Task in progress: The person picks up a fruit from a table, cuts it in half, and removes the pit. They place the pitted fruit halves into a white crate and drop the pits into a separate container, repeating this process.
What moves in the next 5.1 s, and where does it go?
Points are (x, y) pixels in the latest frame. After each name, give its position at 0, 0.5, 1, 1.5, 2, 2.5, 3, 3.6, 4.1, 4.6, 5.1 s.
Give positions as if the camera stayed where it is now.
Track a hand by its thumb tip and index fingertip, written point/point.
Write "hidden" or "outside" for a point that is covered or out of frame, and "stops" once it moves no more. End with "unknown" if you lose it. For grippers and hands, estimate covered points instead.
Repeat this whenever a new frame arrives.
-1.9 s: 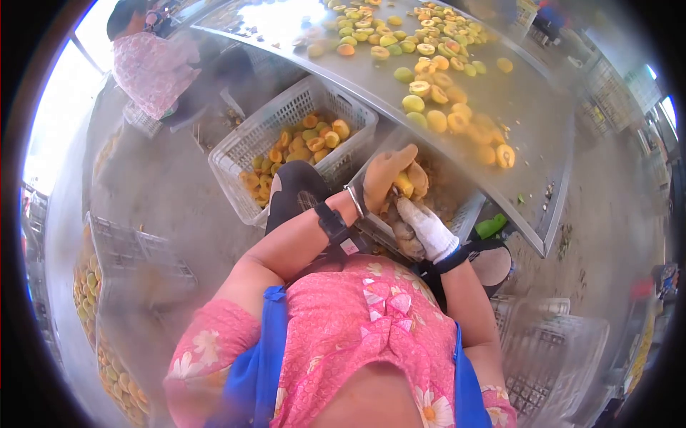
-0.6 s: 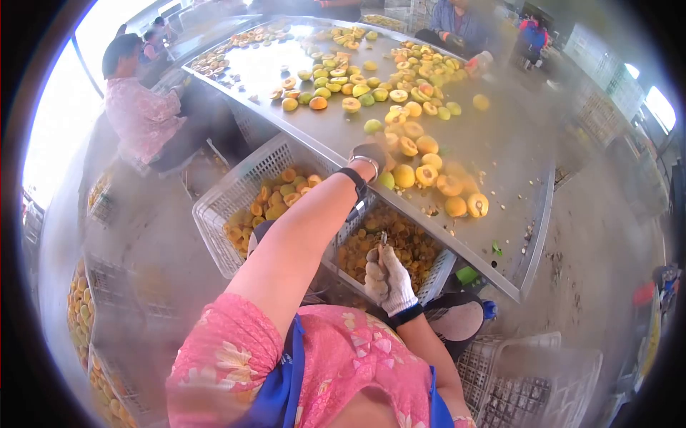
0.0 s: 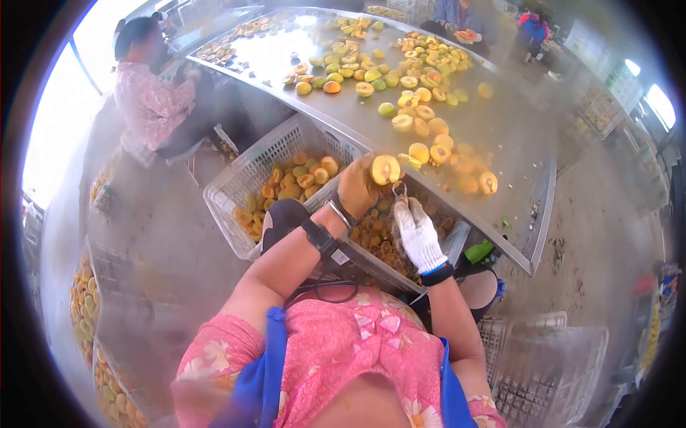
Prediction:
metal pitting tool: (400, 192) (390, 204) (379, 214) (382, 232) (380, 236) (376, 243) (408, 231) (417, 221) (414, 225) (384, 205) (382, 207)
yellow peach half: (385, 169) (379, 192) (379, 203) (386, 220) (381, 228) (381, 238) (323, 179) hidden hidden hidden hidden
yellow peach half: (409, 162) (409, 162) (409, 162) (409, 162) (409, 162) (409, 162) (409, 162) (417, 160) (412, 151) (366, 186) (375, 198)
left hand: (390, 181)/(392, 156) (381, 181)/(391, 175) (376, 173)/(393, 190) (397, 193)/(401, 218) (397, 197)/(397, 225) (399, 211)/(395, 235) (311, 151)/(332, 167) (422, 159)/(404, 152) (414, 147)/(415, 137) (355, 167)/(375, 164) (367, 178)/(384, 181)
right hand: (399, 205)/(396, 212) (382, 211)/(390, 208) (376, 222)/(367, 222) (382, 236)/(374, 245) (383, 241)/(374, 254) (377, 244)/(366, 261) (421, 230)/(403, 242) (421, 222)/(408, 229) (417, 228)/(402, 237) (382, 217)/(382, 219) (377, 217)/(382, 211)

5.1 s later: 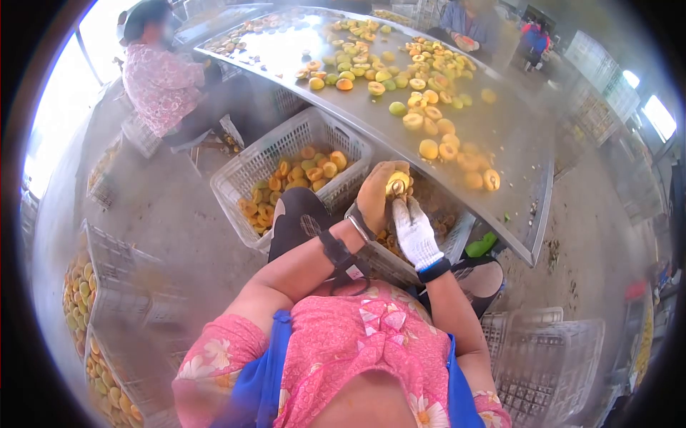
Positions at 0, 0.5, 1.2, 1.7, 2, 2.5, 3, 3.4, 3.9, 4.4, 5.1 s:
metal pitting tool: (400, 194) (398, 202) (398, 211) (399, 215) (402, 210) (421, 214) (412, 210) (412, 208) (405, 195) (396, 180) (389, 202)
yellow peach half: (398, 183) (403, 193) (407, 201) (411, 206) (411, 204) (354, 160) hidden hidden hidden hidden hidden
yellow peach half: (429, 150) (429, 150) (429, 150) (429, 150) (429, 150) (429, 150) (429, 150) (449, 149) (373, 149) (386, 168) (391, 188)
left hand: (389, 165)/(404, 169) (393, 158)/(412, 180) (400, 161)/(409, 189) (414, 168)/(413, 197) (407, 163)/(410, 192) (340, 133)/(354, 148) (441, 157)/(440, 138) (447, 145)/(441, 136) (356, 134)/(377, 132) (377, 150)/(398, 152) (386, 158)/(406, 179)
right hand: (397, 202)/(398, 198) (396, 212)/(389, 211) (398, 218)/(388, 220) (404, 220)/(391, 233) (410, 215)/(398, 234) (431, 216)/(415, 225) (411, 213)/(402, 224) (410, 213)/(408, 223) (386, 242)/(392, 241) (391, 192)/(397, 190) (385, 209)/(381, 210)

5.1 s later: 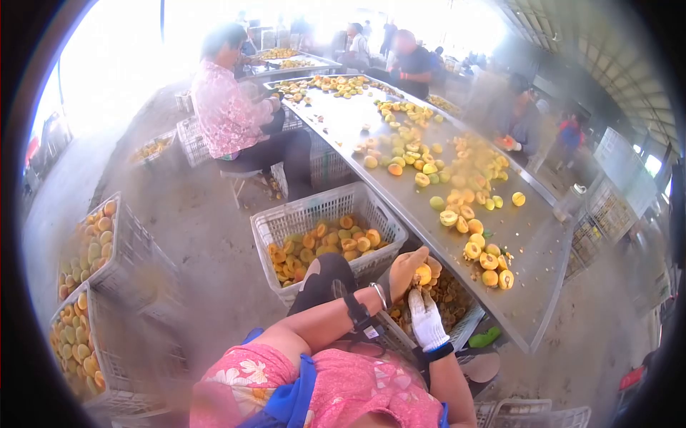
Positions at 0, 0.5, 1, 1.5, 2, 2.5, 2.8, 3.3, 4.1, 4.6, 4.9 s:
metal pitting tool: (417, 286) (423, 292) (444, 298) (472, 295) (511, 299) (487, 278) hidden hidden hidden (543, 313) (542, 314)
yellow peach half: (422, 275) (434, 287) (395, 225) hidden hidden hidden hidden hidden hidden hidden hidden
left hand: (424, 249)/(436, 270) (444, 260)/(441, 291) (393, 205)/(396, 214) (450, 247)/(447, 242) (480, 276)/(474, 275) (478, 280)/(471, 277) (475, 274)/(474, 271) (466, 283)/(477, 274) (496, 281)/(495, 280) (495, 284)/(496, 274) (489, 293)/(493, 280)
right hand: (413, 291)/(408, 292) (430, 298)/(414, 307) (449, 301)/(433, 309) (473, 299)/(460, 302) (506, 301)/(513, 301) (482, 279)/(485, 278) (482, 271)/(477, 270) (475, 279)/(482, 271) (508, 315)/(510, 310) (537, 311)/(537, 310) (538, 312)/(539, 309)

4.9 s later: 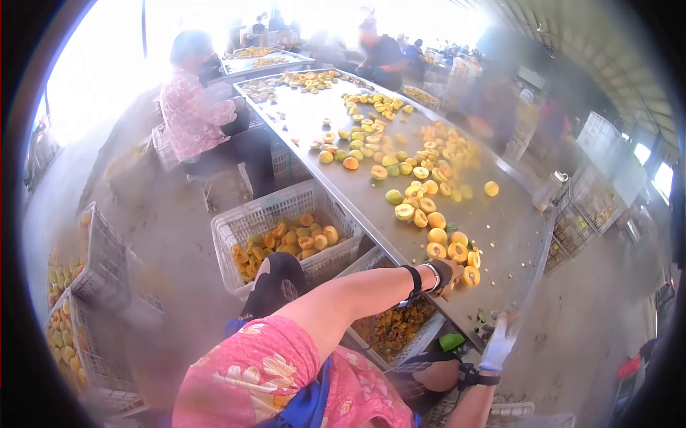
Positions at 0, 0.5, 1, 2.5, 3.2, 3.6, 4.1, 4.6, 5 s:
metal pitting tool: (510, 318) (483, 317) (382, 282) (373, 291) (361, 295) (368, 292) (388, 299) stops
yellow peach half: (454, 270) (417, 266) (379, 269) (372, 280) (366, 288) (374, 281) hidden hidden hidden
left hand: (448, 294)/(454, 279) (415, 258)/(429, 255) (386, 282)/(387, 256) (370, 253)/(383, 269) (383, 263)/(380, 296) (377, 247)/(381, 274) (357, 212)/(357, 200) (438, 261)/(439, 244) (436, 264)/(437, 249)
right hand: (505, 316)/(507, 313) (473, 316)/(473, 320) (375, 293)/(382, 293) (365, 295)/(365, 291) (361, 305)/(351, 308) (373, 298)/(359, 312) (390, 297)/(377, 305) stops

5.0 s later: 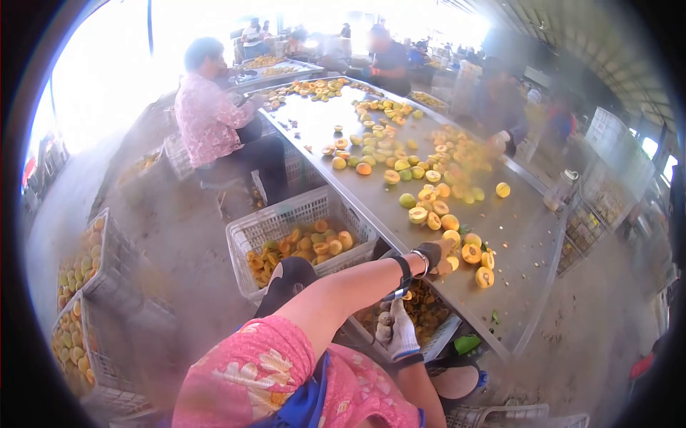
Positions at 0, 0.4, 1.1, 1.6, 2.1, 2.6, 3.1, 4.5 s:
metal pitting tool: (402, 297) (404, 292) (395, 290) (390, 288) (378, 292) (389, 296) (400, 285) (401, 287)
yellow peach half: (450, 263) (396, 258) (388, 278) (387, 281) (384, 286) (392, 286) hidden hidden
yellow peach half: (418, 215) (418, 215) (418, 215) (418, 215) (418, 215) (418, 215) (418, 215) (394, 271)
left hand: (450, 266)/(451, 251) (395, 246)/(405, 244) (387, 262)/(400, 261) (388, 267)/(401, 270) (396, 260)/(396, 287) (401, 257)/(404, 278) (387, 209)/(384, 198) (395, 260)/(407, 258)
right hand: (402, 297)/(388, 308) (401, 293)/(388, 299) (390, 294)/(391, 292) (382, 296)/(385, 293) (378, 300)/(371, 297) (396, 303)/(378, 309) (403, 291)/(387, 297) (396, 292)/(396, 292)

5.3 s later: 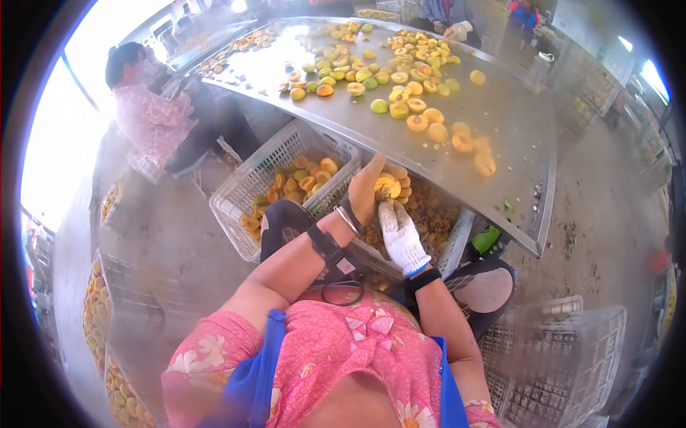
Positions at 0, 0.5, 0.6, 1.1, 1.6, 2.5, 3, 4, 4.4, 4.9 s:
metal pitting tool: (386, 198) (378, 207) (377, 205) (386, 204) (395, 192) (401, 190) (391, 191) (375, 210) (381, 208) (412, 191)
yellow peach half: (387, 187) (386, 199) (385, 199) (361, 167) hidden hidden hidden hidden hidden hidden
yellow peach half: (417, 123) (417, 123) (417, 123) (417, 123) (417, 123) (410, 135) (384, 181) (383, 202) (351, 174) hidden
left hand: (383, 157)/(401, 173) (397, 170)/(399, 202) (396, 170)/(398, 203) (352, 141)/(373, 152) (401, 120)/(397, 104) (416, 132)/(414, 124) (389, 189)/(386, 164) (398, 176)/(395, 207) (341, 146)/(358, 158) (427, 134)/(427, 118)
right hand: (381, 208)/(379, 204) (379, 214)/(368, 220) (380, 209)/(370, 223) (400, 207)/(383, 223) (404, 196)/(389, 207) (405, 196)/(386, 203) (388, 200)/(388, 197) (378, 211)/(367, 223) (392, 211)/(378, 227) (418, 196)/(403, 203)

